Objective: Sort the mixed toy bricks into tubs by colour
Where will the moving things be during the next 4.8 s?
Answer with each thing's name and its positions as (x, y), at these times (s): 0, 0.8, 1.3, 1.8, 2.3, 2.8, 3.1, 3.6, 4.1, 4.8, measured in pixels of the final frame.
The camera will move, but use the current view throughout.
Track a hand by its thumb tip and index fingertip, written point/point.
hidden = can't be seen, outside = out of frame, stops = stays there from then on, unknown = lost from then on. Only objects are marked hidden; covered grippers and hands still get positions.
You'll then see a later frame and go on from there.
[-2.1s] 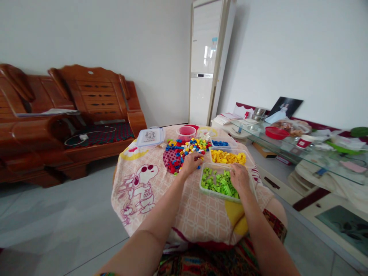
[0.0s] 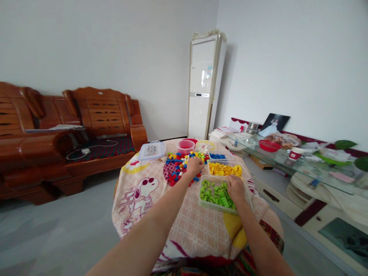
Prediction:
left hand: (201, 165)/(201, 167) (165, 174)/(167, 170) (164, 176)/(165, 172) (163, 176)/(165, 173) (164, 176)/(166, 173) (169, 176)/(172, 172) (176, 177)/(180, 172) (189, 178)/(188, 178) (206, 171)/(209, 165) (185, 180)/(185, 179)
right hand: (230, 182)/(225, 178) (230, 182)/(225, 178) (230, 182)/(226, 177) (228, 183)/(225, 177) (226, 186)/(225, 176) stops

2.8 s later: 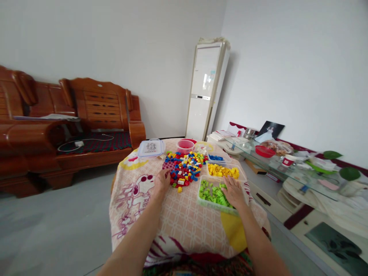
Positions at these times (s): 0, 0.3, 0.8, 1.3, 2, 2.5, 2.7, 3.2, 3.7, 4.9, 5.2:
yellow toy brick: (180, 189) (180, 189) (180, 189) (180, 189) (180, 191) (182, 177) hidden hidden hidden hidden hidden
left hand: (168, 174)/(171, 170) (175, 176)/(179, 171) (188, 178)/(187, 177) (206, 171)/(209, 166) (184, 179)/(184, 178) (185, 176)/(187, 173) (198, 174)/(201, 171) (194, 180)/(197, 174) (187, 190)/(189, 189) (170, 185)/(175, 182) (173, 188)/(177, 184)

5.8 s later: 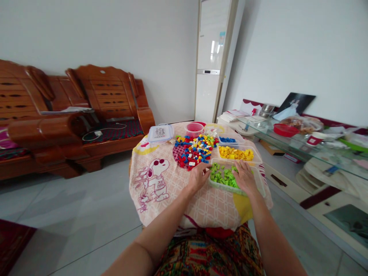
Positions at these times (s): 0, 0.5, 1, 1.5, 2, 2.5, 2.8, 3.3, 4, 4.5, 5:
left hand: (209, 171)/(212, 167) (199, 161)/(201, 159) (200, 159)/(201, 158) (211, 155)/(214, 152) (195, 156)/(199, 154) (197, 160)/(199, 161) (197, 160)/(199, 159) (209, 157)/(212, 155) (205, 151)/(209, 147) (196, 158)/(200, 152) (199, 158)/(202, 150)

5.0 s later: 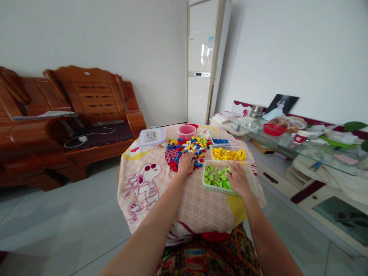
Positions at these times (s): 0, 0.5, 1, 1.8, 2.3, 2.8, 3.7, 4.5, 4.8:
left hand: (193, 160)/(196, 153) (190, 161)/(194, 158) (191, 161)/(192, 158) (199, 156)/(203, 152) (201, 155)/(204, 151) (200, 158)/(204, 158) (200, 155)/(205, 151) (184, 159)/(188, 156) (191, 160)/(195, 158)

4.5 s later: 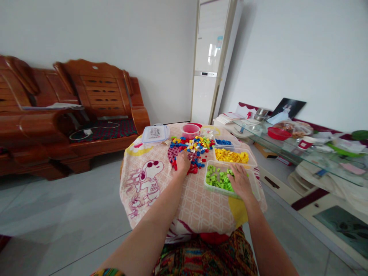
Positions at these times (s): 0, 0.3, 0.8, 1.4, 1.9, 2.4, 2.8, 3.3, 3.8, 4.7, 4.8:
left hand: (186, 158)/(191, 155) (194, 160)/(198, 157) (191, 160)/(196, 158) (188, 160)/(194, 158) (199, 160)/(202, 161) (200, 165)/(205, 164) (185, 152)/(187, 150) (188, 147)/(189, 146) (215, 154)/(219, 146) (194, 150)/(195, 150) (194, 149)/(196, 149)

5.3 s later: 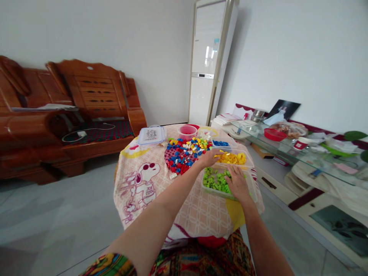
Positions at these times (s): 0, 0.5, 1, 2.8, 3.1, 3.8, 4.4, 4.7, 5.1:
large clear tub of green bricks: (227, 182) (227, 182) (227, 182) (238, 184) (241, 185) stops
green toy brick: hidden hidden hidden hidden hidden hidden hidden (199, 153) (207, 161)
left hand: (217, 158)/(223, 155) (190, 155)/(192, 154) (189, 156)/(192, 154) (215, 164)/(216, 152) unknown
right hand: (227, 176)/(226, 166) (227, 176)/(226, 166) (227, 176)/(226, 166) (257, 176)/(253, 170) (227, 158)/(224, 152) (214, 146)/(212, 147) (207, 148)/(205, 145) (201, 151)/(199, 150) (197, 147)/(199, 145)

